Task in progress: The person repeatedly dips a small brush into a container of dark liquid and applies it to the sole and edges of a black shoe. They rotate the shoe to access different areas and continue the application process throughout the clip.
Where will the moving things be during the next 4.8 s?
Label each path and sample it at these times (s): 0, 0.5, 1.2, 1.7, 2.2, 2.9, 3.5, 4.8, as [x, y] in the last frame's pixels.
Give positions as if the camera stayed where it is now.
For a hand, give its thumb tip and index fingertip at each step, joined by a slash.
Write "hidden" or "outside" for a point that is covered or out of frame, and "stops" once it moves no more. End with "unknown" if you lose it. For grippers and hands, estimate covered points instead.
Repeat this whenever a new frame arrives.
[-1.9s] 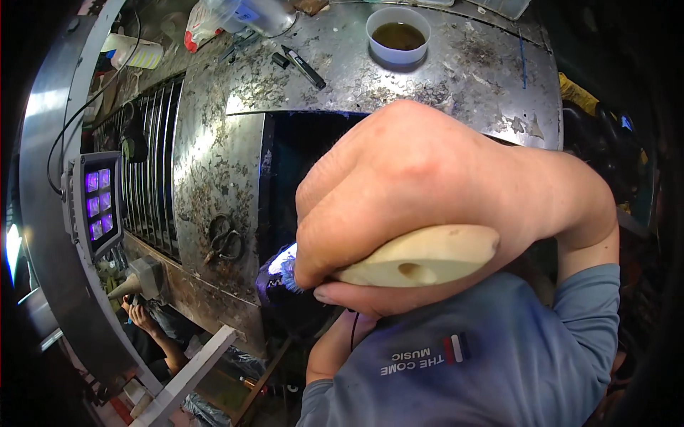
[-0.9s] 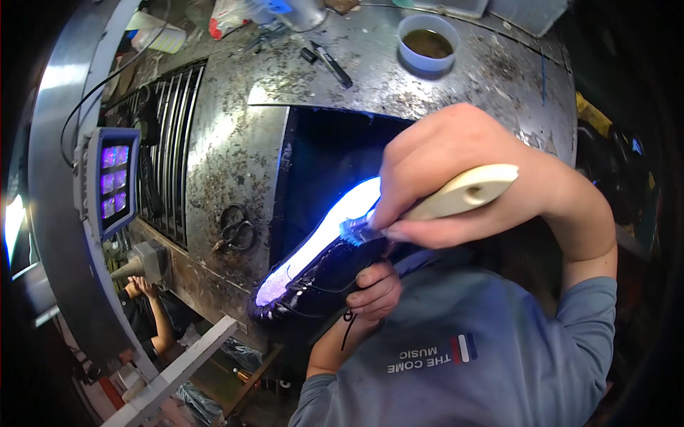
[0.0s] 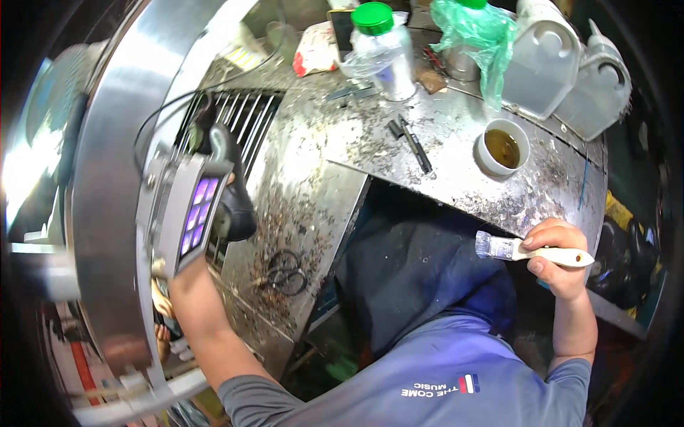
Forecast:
small wooden-handled brush: [532, 252] [528, 228] [636, 277] hidden [618, 304] [511, 142] [536, 143] [486, 296]
black leather shoe: [230, 184] hidden hidden hidden [251, 153] stops
black leather shoe: hidden hidden [644, 295] hidden [527, 352] [379, 325] [365, 336] [389, 336]
left hand: [227, 182]/[208, 179] [230, 132]/[206, 130] [256, 202]/[243, 191] [341, 268]/[329, 241] [448, 390]/[514, 298] [364, 359]/[374, 312] [390, 326]/[376, 312] [371, 362]/[395, 363]
right hand: [526, 270]/[528, 246] [513, 239]/[514, 220] [619, 275]/[637, 271] unknown

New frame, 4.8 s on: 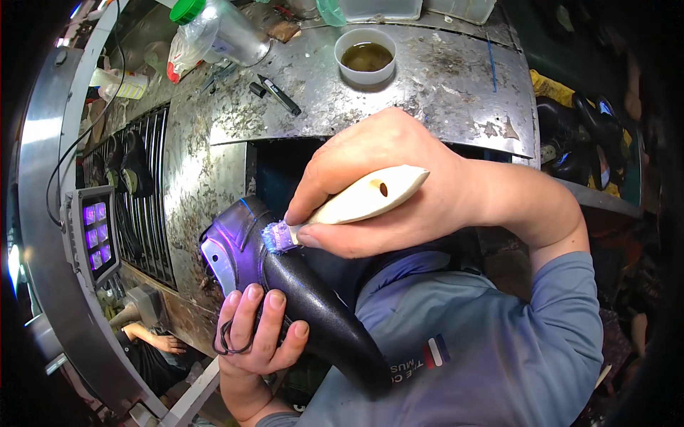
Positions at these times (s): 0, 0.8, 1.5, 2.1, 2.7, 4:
small wooden-handled brush: [344, 208] [388, 248] [417, 276] [401, 292] [356, 269] [393, 30]
black leather shoe: [294, 290] [287, 289] [285, 278] [279, 276] [293, 273] [305, 282]
left hand: [292, 324]/[303, 318] [266, 299]/[268, 289] [264, 282]/[239, 253] [306, 295]/[264, 253] [333, 323]/[304, 275] [272, 295]/[285, 263]
right hand: [315, 236]/[307, 218] [364, 279]/[353, 271] [377, 294]/[370, 288] [351, 296]/[328, 285] [318, 269]/[296, 262] [375, 46]/[373, 31]

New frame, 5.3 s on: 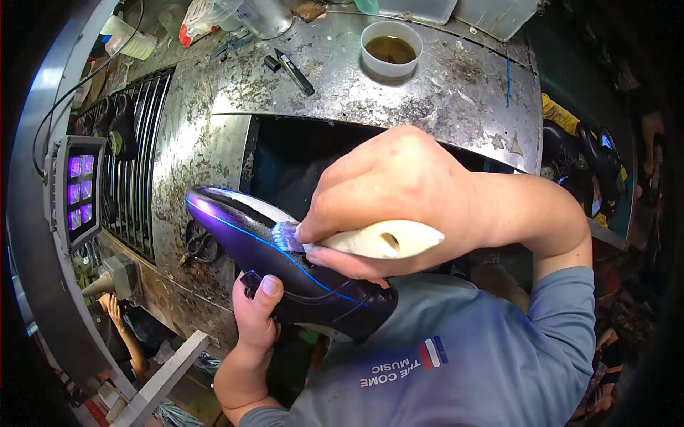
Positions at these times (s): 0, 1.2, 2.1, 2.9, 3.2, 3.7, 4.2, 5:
small wooden-handled brush: [353, 240] [404, 296] [443, 319] [404, 42] [405, 45] [429, 26] [398, 210] [358, 258]
black leather shoe: [291, 267] [286, 263] [304, 256] [299, 259] [297, 258] [296, 259] [285, 267] [266, 293]
left hand: [266, 276]/[282, 240] [240, 260]/[264, 230] [258, 245]/[300, 215] [299, 253]/[342, 233] [293, 253]/[343, 232] [294, 253]/[344, 232] [292, 258]/[320, 243] [316, 263]/[322, 264]
right hand: [329, 250]/[319, 235] [397, 297]/[408, 278] [421, 306]/[415, 286] [394, 46]/[395, 37] [393, 46]/[398, 37] [410, 35]/[411, 23] [349, 226]/[346, 212] [339, 274]/[338, 256]

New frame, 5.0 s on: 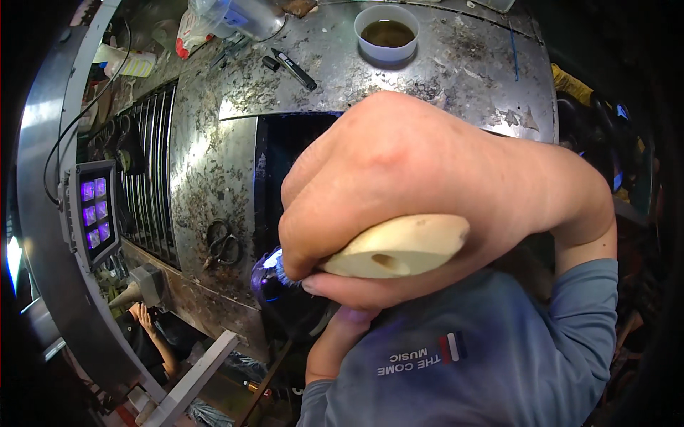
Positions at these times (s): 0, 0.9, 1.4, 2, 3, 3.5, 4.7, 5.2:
small wooden-handled brush: [358, 256] [380, 247] [397, 158] [441, 131] [429, 106] [431, 131] [449, 143] [490, 153]
black leather shoe: [289, 290] [295, 295] [305, 252] [170, 210] [154, 170] [149, 156] stops
black scissors: [219, 246] [219, 246] [219, 246] [219, 246] [219, 246] [223, 246] [232, 244] [295, 48]
left hand: [337, 256]/[342, 258] [354, 249]/[345, 275] [239, 247]/[277, 214] [157, 191]/[132, 169] [161, 168]/[149, 167] [239, 241]/[231, 220] [243, 242]/[230, 242] [296, 60]/[279, 66]
right hand: [339, 273]/[338, 255] [356, 270]/[344, 261] [408, 187]/[381, 151] [449, 148]/[439, 123] [434, 117]/[436, 100] [440, 142]/[433, 121] [452, 159]/[441, 137] [483, 171]/[480, 145]

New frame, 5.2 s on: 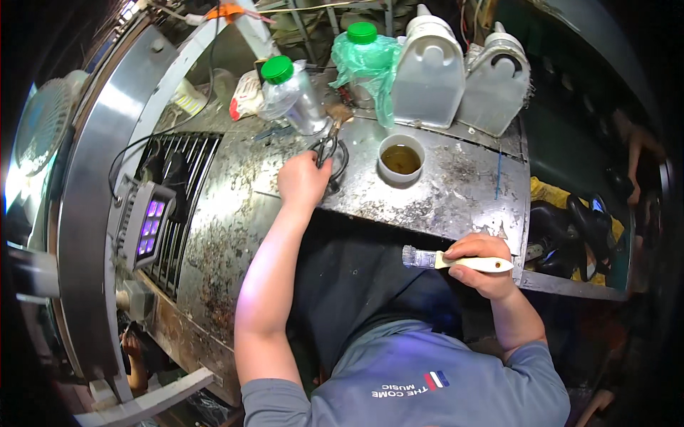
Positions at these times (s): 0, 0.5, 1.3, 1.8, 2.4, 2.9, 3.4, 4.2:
small wooden-handled brush: [456, 260] [500, 250] [582, 175] [575, 179] [526, 207] [434, 166] [411, 153] [433, 154]
black leather shoe: [591, 226] [591, 226] hidden hidden [400, 349] [332, 324] [319, 333] [315, 341]
black scissors: [329, 152] [341, 132] stops
left hand: [328, 162]/[313, 162] [331, 152]/[321, 144] [340, 310]/[336, 306] [354, 299]/[351, 295] [393, 352]/[431, 258] [339, 368]/[347, 316] [322, 368]/[317, 321] [307, 332]/[283, 317]
right hand: [449, 273]/[449, 255] [488, 265]/[489, 243] [577, 184]/[576, 174] unknown

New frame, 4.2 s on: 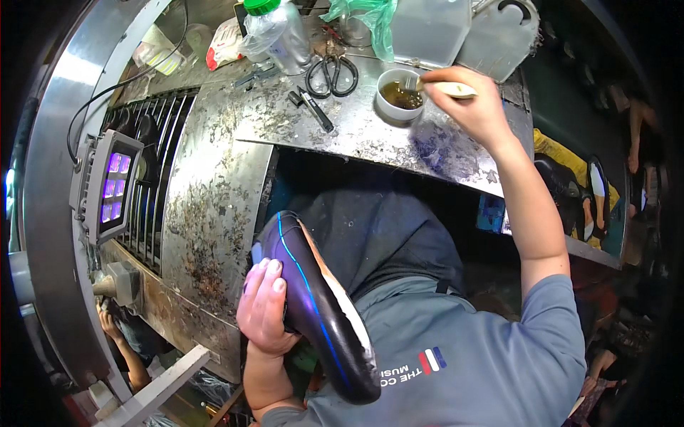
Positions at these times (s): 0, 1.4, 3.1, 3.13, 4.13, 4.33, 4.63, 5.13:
small wooden-handled brush: [440, 88] [348, 239] [395, 301] [392, 300] [350, 267] [355, 272] [365, 254] [414, 92]
black leather shoe: [317, 304] [295, 305] [282, 286] [280, 286] [294, 291] stops
left hand: [306, 294]/[278, 278] [277, 318]/[283, 310] [311, 310]/[276, 271] [314, 313]/[279, 274] [289, 312]/[304, 280] [283, 306]/[297, 269] [276, 298]/[295, 266] [263, 293]/[273, 263]
right hand: [426, 88]/[426, 75] [330, 263]/[328, 253] [361, 298]/[348, 288] [358, 296]/[343, 286] [335, 276]/[326, 266] [336, 284]/[336, 274] [352, 257]/[351, 242] [407, 95]/[408, 86]

